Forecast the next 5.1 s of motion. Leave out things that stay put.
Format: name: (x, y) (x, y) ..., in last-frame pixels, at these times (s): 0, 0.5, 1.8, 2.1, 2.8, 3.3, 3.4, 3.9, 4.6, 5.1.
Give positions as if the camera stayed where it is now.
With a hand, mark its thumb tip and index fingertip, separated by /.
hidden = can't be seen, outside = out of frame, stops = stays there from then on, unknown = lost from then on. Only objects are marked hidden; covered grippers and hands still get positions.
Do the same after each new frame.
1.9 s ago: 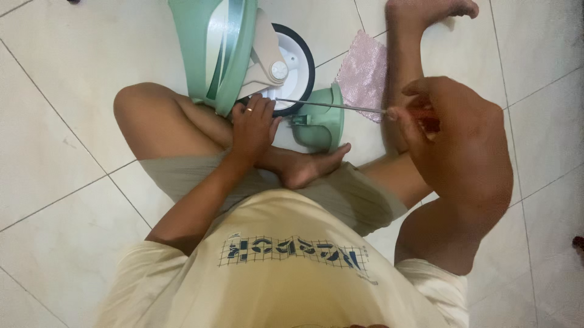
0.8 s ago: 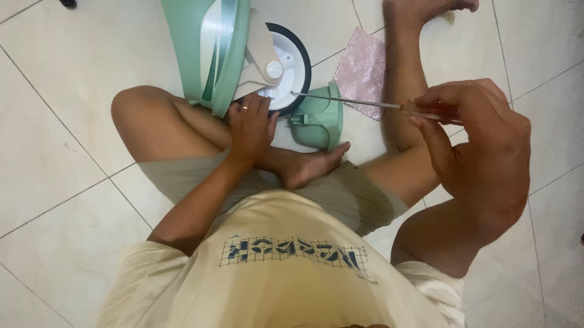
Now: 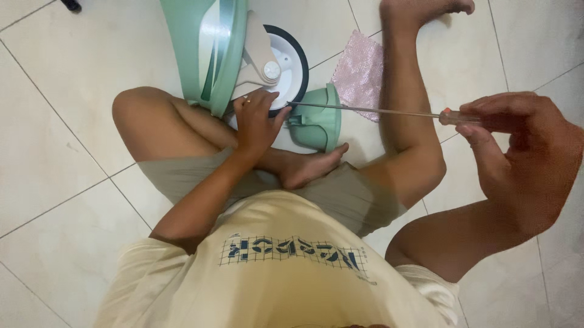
long screwdriver with red handle: (406, 113) (447, 121) (327, 35) stops
pink bubble wrap pouch: (360, 75) (360, 75) (360, 75) (362, 62) (379, 22) (352, 19) stops
left hand: (288, 111)/(277, 94) (288, 111)/(285, 108) (301, 142)/(297, 137) (299, 143)/(295, 137) (295, 146)/(296, 139) (307, 130)/(304, 132) (313, 128)/(312, 130) (314, 116)/(318, 126) (301, 123)/(306, 133) (300, 123)/(304, 133)
right hand: (459, 117)/(482, 101) (483, 125)/(504, 122) (339, 113)/(340, 97) (348, 97)/(351, 93) (404, 13)/(411, 26) (335, 91)/(331, 87) (327, 116)/(323, 108) (340, 103)/(335, 103) (361, 56)/(365, 55) (358, 49)/(369, 45)

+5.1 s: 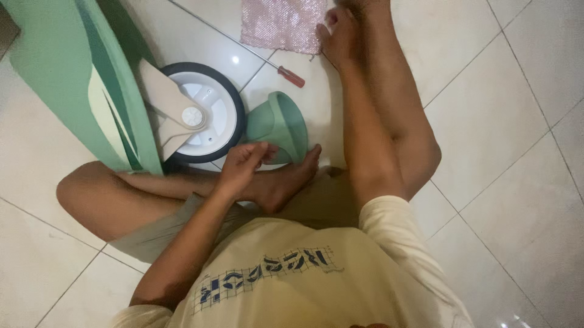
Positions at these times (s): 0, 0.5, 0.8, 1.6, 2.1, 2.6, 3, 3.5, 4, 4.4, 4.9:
long screwdriver with red handle: (246, 48) (246, 48) (246, 48) (246, 48) (270, 49) (265, 42) (318, 69) (291, 83) (278, 90) (265, 96) (157, 138)
pink bubble wrap pouch: (282, 22) (265, 15) (261, 13) (269, 1) stops
white wheel with black tire on green ride-on toy: (193, 115) (193, 115) (193, 115) (193, 115) (189, 108) (195, 110) (202, 111) (205, 115) (203, 113) stops
left hand: (265, 145)/(275, 151) (253, 154)/(260, 159) (253, 155)/(261, 157) (227, 158)/(224, 155) (234, 154)/(227, 140) (257, 142)/(241, 115) (257, 141)/(243, 118) (260, 143)/(245, 118) (258, 140)/(243, 121) stops
right hand: (314, 32)/(325, 23) (306, 3)/(314, 1) (303, 4)/(308, 2) (285, 125)/(287, 120) (309, 68)/(315, 58) (314, 65)/(311, 61) (421, 34)/(399, 28) (494, 70)/(435, 82) (466, 55)/(423, 77) (444, 60)/(400, 84) (286, 122)/(289, 136)

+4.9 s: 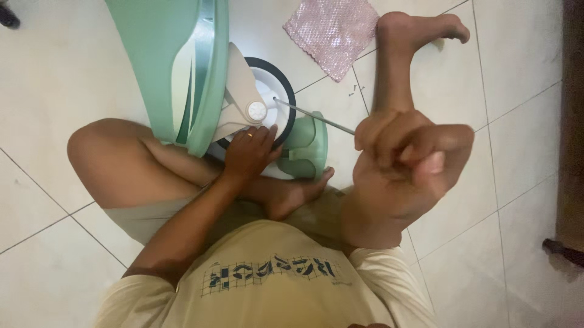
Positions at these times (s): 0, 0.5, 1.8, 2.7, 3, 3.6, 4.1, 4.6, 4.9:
long screwdriver with red handle: (342, 128) (337, 105) (364, 101) (373, 84) (366, 117) (348, 129) (357, 120) (365, 106) (363, 96)
right hand: (441, 146)/(413, 156) (414, 106)/(385, 98) (440, 90)/(426, 111) (468, 55)/(411, 71) (504, 126)/(426, 129) (431, 108)/(404, 127) (466, 122)/(396, 118) (457, 77)/(423, 103) (456, 67)/(417, 68)

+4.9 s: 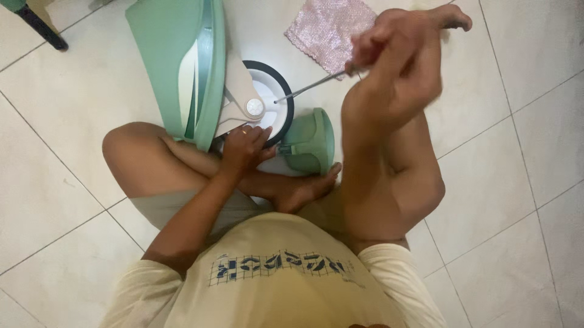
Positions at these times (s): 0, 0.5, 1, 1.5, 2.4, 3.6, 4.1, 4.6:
long screwdriver with red handle: (330, 77) (296, 79) (325, 78) (329, 72) (319, 98) (316, 94) (317, 106) (293, 104)
left hand: (274, 148)/(271, 128) (275, 151)/(271, 130) (273, 145)/(271, 126) (271, 146)/(270, 127) (273, 147)/(271, 130) (270, 147)/(269, 128) (276, 145)/(263, 138) (275, 150)/(264, 137)
right hand: (410, 34)/(378, 42) (348, 19)/(327, 52) (428, 20)/(389, 46) (409, 12)/(372, 22) (425, 74)/(372, 91) (398, 35)/(362, 60) (403, 84)/(367, 102) (349, 65)/(338, 90)

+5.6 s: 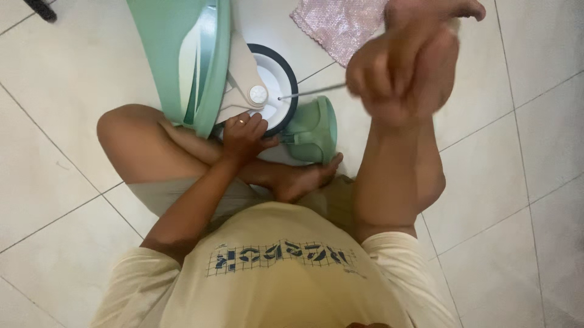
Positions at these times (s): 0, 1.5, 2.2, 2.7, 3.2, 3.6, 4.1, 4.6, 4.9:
long screwdriver with red handle: (336, 87) (347, 88) (338, 61) (329, 92) (323, 76) (341, 84) (328, 98) (322, 80) (340, 84)
left hand: (276, 137)/(261, 129) (275, 139)/(261, 129) (276, 140)/(262, 127) (276, 140)/(263, 126) (274, 138)/(263, 127) (276, 139)/(262, 130) (273, 138)/(261, 129) (322, 78)/(328, 87) (323, 81)/(329, 90)
right hand: (458, 32)/(420, 62) (461, 65)/(412, 57) (407, 14)/(368, 28) (421, 58)/(404, 91) (372, 34)/(336, 52) (448, 37)/(405, 75) (408, 78)/(407, 92) (392, 38)/(365, 72) (401, 56)/(356, 67)

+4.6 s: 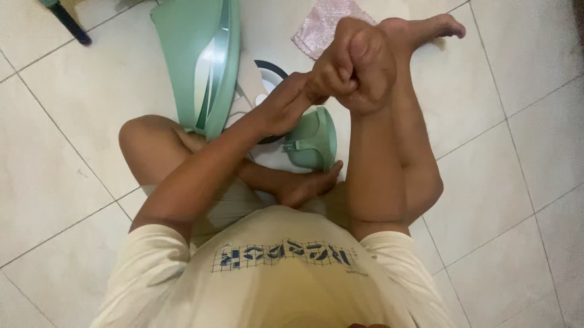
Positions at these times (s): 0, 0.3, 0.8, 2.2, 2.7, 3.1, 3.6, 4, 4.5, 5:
long screwdriver with red handle: (315, 84) (331, 87) (315, 82) (332, 89) (305, 110) (324, 93) (325, 102) (336, 90) (316, 104) (327, 87)
left hand: (317, 85)/(323, 94) (317, 88)/(324, 97) (306, 112)/(304, 87) (284, 141)/(271, 134) (285, 143)/(271, 137) (284, 140)/(273, 133) (285, 141)/(270, 137) (281, 145)/(271, 138) stops
right hand: (368, 39)/(349, 71) (376, 52)/(342, 67) (365, 33)/(349, 81) (427, 62)/(384, 79) (365, 98)/(351, 127) (401, 52)/(371, 69) (407, 77)/(381, 96) (401, 46)/(379, 60) (402, 76)/(373, 107) (358, 63)/(359, 79)

